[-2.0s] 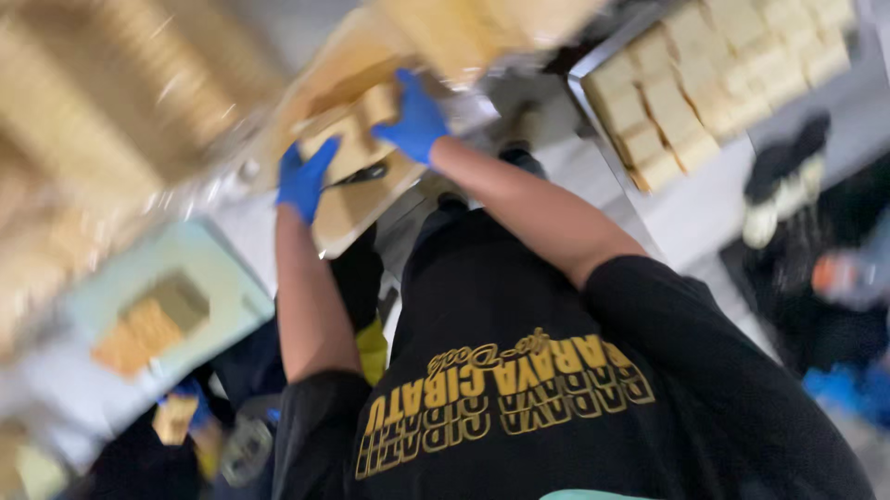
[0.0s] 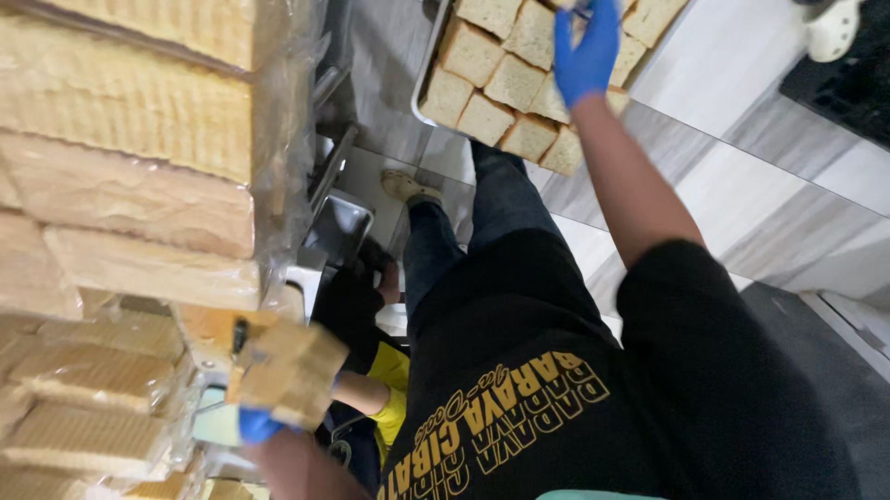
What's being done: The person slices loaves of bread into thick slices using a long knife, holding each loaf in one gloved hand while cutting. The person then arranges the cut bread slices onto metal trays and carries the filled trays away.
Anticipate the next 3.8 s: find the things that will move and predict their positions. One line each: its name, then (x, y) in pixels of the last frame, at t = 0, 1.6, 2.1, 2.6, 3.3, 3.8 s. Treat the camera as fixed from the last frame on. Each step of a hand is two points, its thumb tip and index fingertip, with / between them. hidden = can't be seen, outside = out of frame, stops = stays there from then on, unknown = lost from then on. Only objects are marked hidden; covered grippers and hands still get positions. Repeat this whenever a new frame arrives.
thick golden bread slice: (278, 378) (478, 157) (580, 109) (634, 56) stops
left hand: (261, 374)/(261, 328) (473, 144)/(478, 127) (585, 126)/(560, 90) (506, 154)/(495, 147) (496, 155)/(493, 156) (492, 153)/(488, 154)

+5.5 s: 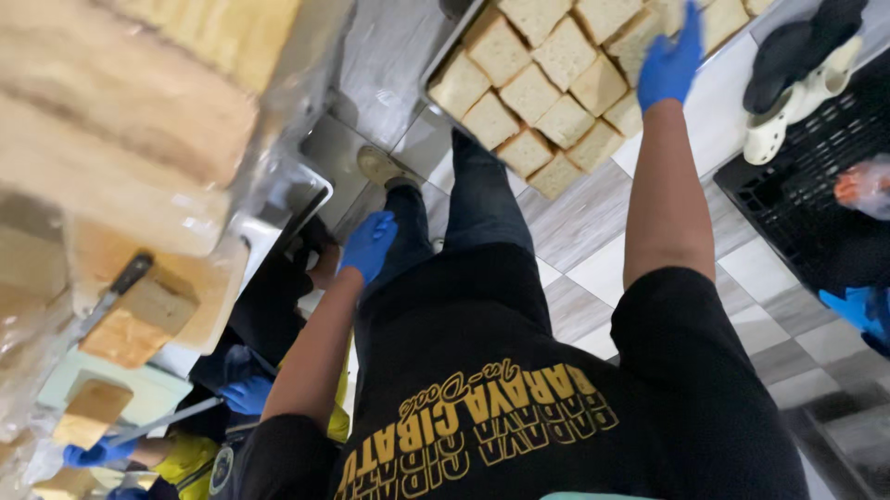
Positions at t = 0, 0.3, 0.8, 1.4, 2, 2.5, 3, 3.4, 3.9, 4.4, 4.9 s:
long black-handled knife: (114, 294) (114, 294) (114, 294) (97, 214) outside outside outside outside outside outside outside
thick ridged bread slice: (156, 306) (156, 306) (123, 282) (115, 265) (60, 291) (1, 370) (167, 231) outside outside outside outside
left hand: (395, 224)/(392, 213) (387, 231)/(384, 216) (163, 281)/(131, 285) (128, 253)/(70, 248) (11, 333)/outside (24, 354)/outside (128, 268)/(146, 193) outside outside outside outside
right hand: (660, 7)/outside (479, 220)/(472, 205) (204, 231)/(157, 228) (198, 160)/(197, 141) (175, 373)/(157, 359) (28, 424)/outside outside (112, 458)/(81, 441) (105, 462)/(77, 434) (76, 453)/(43, 444) (116, 428)/(95, 414)

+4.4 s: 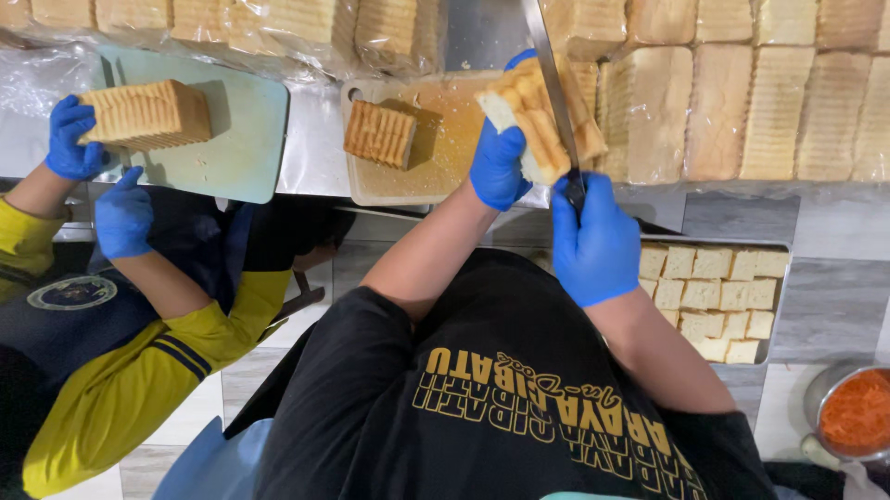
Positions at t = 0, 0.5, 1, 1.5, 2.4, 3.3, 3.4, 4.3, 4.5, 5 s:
long black-handled knife: (556, 104) (549, 95) (575, 159) (570, 154) (657, 125) (583, 124) (577, 116) (545, 126) (528, 134) (528, 134)
thick ridged bread slice: (542, 118) (543, 131) (569, 188) (577, 188) (495, 123) hidden hidden hidden hidden hidden
thick ridged bread slice: (395, 137) (395, 137) (395, 137) (395, 137) (395, 137) (472, 138) (488, 144) (495, 109) stops
left hand: (509, 126)/(528, 83) (534, 163)/(535, 109) (577, 235)/(590, 133) (592, 228)/(594, 129) (511, 122)/(480, 88) (432, 139)/(462, 122) (451, 144)/(465, 116) (456, 109)/(504, 88) (460, 111)/(508, 93) (462, 111)/(492, 89)
right hand: (559, 199)/(573, 182) (563, 210)/(577, 197) (574, 243)/(593, 209) (576, 246)/(580, 218) (614, 227)/(610, 216) (538, 209)/(551, 178) (522, 202)/(543, 163) (552, 224)/(556, 218) (538, 221)/(548, 214) (546, 231)/(556, 226)

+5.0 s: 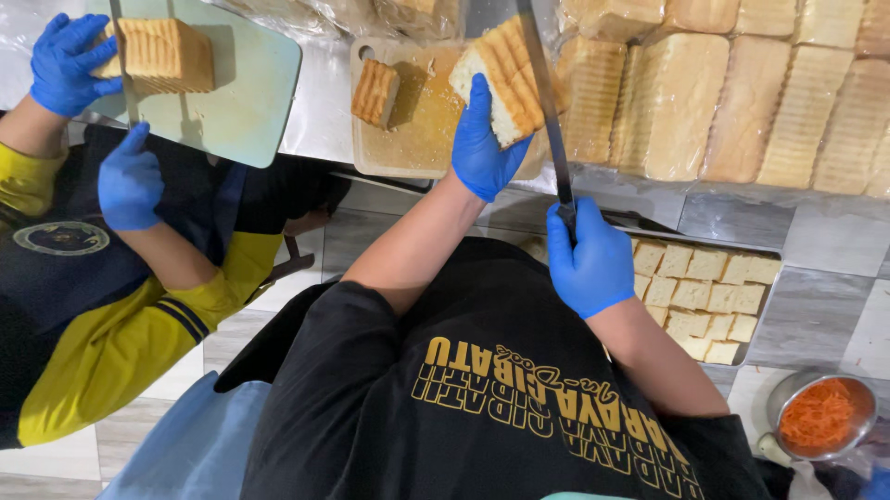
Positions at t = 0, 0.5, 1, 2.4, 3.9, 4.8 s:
long black-handled knife: (548, 111) (553, 113) (558, 100) (540, 89) (584, 117) (600, 99)
thick ridged bread slice: (506, 83) (527, 109) (552, 151) (564, 170) (510, 97) (510, 97)
crusty bread end slice: (374, 93) (374, 93) (374, 93) (374, 93) (479, 131) (531, 110)
left hand: (476, 81)/(509, 60) (508, 114)/(520, 80) (536, 172)/(543, 116) (561, 193)/(564, 120) (452, 124)/(481, 109) (476, 91)/(522, 65)
right hand: (554, 217)/(564, 212) (553, 212)/(562, 209) (566, 229)/(577, 209) (559, 227)/(559, 205) (545, 205)/(546, 184) (583, 205)/(585, 196)

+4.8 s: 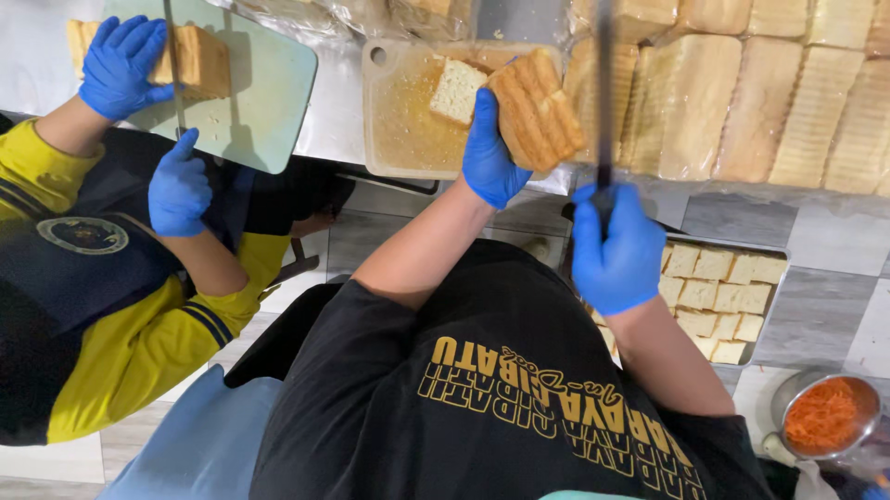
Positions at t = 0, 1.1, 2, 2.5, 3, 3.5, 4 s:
long black-handled knife: (605, 100) (558, 127) (579, 108) (596, 120) (543, 113) (543, 100) (544, 81)
thick ridged bread slice: (516, 99) (516, 99) (516, 99) (516, 99) (516, 99) (524, 113) (603, 219)
crusty bread end slice: (535, 111) (546, 143) (581, 164) (478, 134) (422, 132) (412, 123) (404, 160)
left hand: (481, 93)/(526, 66) (529, 154)/(540, 89) (592, 193)/(590, 95) (481, 146)/(472, 96) (411, 114)/(418, 101) (409, 99)/(420, 88) (437, 140)/(458, 155)
right hand: (589, 205)/(591, 196) (570, 233)/(579, 216) (587, 236)/(593, 211) (579, 226)/(565, 221) (541, 148)/(555, 132) (456, 101)/(497, 97) (494, 189)/(517, 157)

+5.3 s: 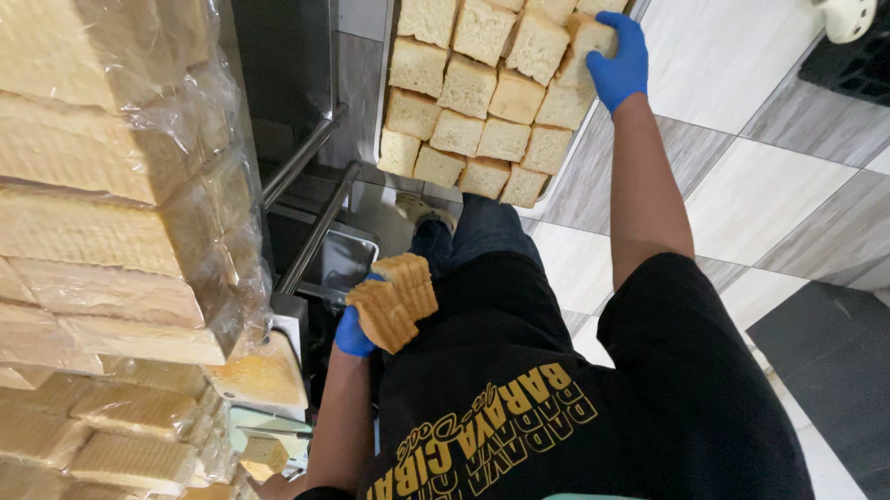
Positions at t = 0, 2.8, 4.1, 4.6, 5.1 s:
thick ridged bread slice: (590, 49) (607, 36) (607, 36) hidden hidden
crusty bread end slice: (380, 317) (428, 211) outside outside outside
left hand: (353, 289)/(367, 274) (408, 207)/(418, 187) (432, 223)/(434, 219) (434, 227)/(444, 224) (422, 225)/(435, 222)

